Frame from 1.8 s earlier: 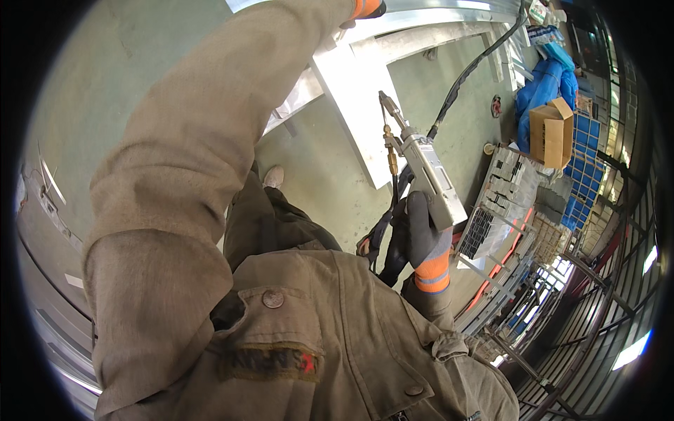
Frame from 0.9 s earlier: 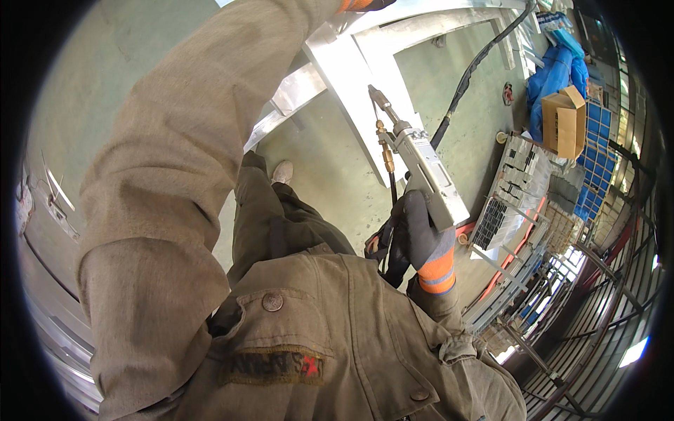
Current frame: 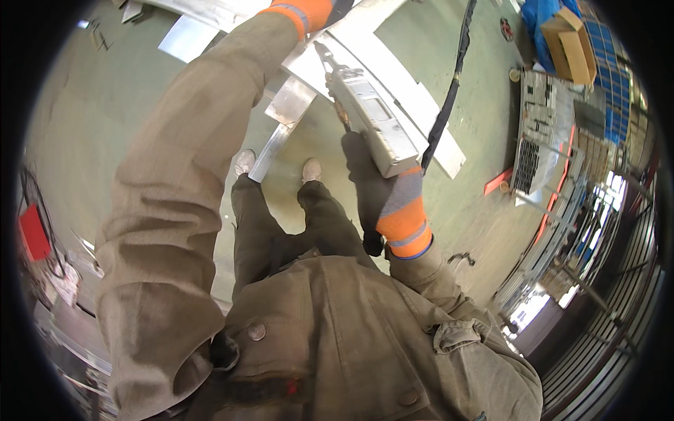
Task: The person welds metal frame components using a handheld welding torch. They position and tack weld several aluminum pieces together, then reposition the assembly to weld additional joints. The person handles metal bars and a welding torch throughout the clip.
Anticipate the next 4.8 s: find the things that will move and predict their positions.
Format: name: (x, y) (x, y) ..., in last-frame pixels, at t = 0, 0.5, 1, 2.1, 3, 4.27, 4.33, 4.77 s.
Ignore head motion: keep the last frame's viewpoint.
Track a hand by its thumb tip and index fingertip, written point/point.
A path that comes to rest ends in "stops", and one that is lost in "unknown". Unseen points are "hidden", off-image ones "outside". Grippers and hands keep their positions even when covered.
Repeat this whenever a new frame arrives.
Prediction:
handheld laser welding torch: (369, 116) (345, 142) (345, 144) (348, 104) (343, 92) (346, 93) (346, 93) (347, 98)
right hand: (348, 143)/(354, 140) (321, 168)/(343, 152) (325, 168)/(341, 149) (319, 122)/(339, 117) (316, 108)/(330, 110) (317, 111)/(333, 112) (317, 112)/(334, 113) (319, 117)/(336, 115)

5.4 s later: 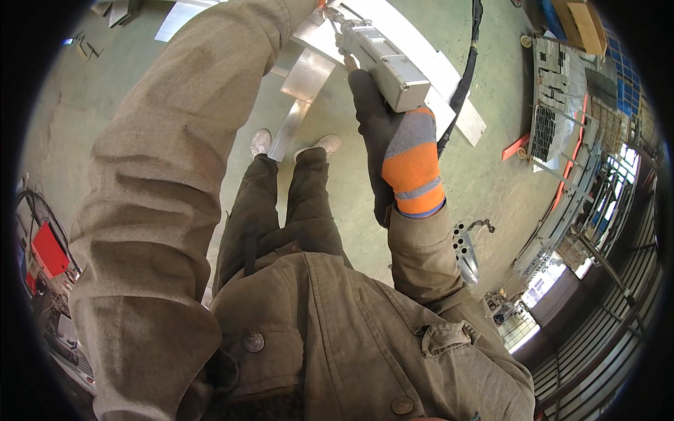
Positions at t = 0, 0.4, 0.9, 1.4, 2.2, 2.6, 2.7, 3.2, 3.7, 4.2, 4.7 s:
handheld laser welding torch: (383, 63) (381, 59) (383, 54) (385, 56) (389, 72) (418, 82) (416, 76) (401, 40) (399, 30) stops
small metal plate with holes: hidden hidden hidden hidden hidden (239, 3) (209, 47) (225, 39) (218, 41) stops
left hand: outside outside outside outside outside (214, 7)/outside (191, 38)/(198, 27) (224, 42)/(221, 39) (220, 40)/(216, 42) stops
right hand: (355, 78)/(360, 80) (355, 75)/(359, 77) (356, 70)/(358, 73) (358, 72)/(359, 74) (363, 89)/(369, 92) (395, 96)/(396, 98) (392, 93)/(393, 95) (379, 56)/(379, 62) (375, 43)/(376, 54) stops

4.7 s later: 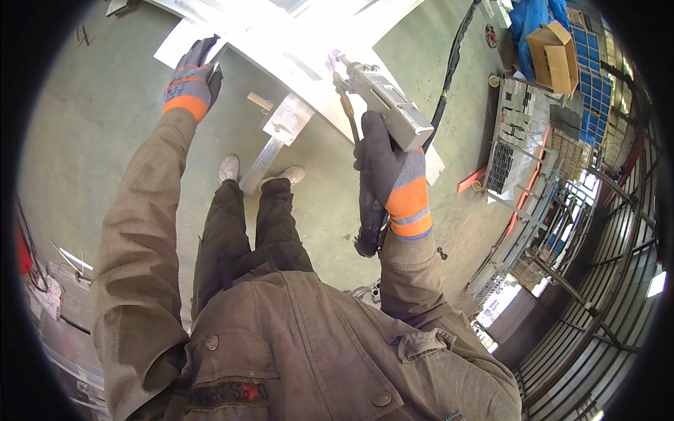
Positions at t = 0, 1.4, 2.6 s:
handheld laser welding torch: (390, 104) (391, 115) (389, 127)
right hand: (368, 118)/(367, 122) (369, 130)/(368, 132) (368, 141)/(366, 145)

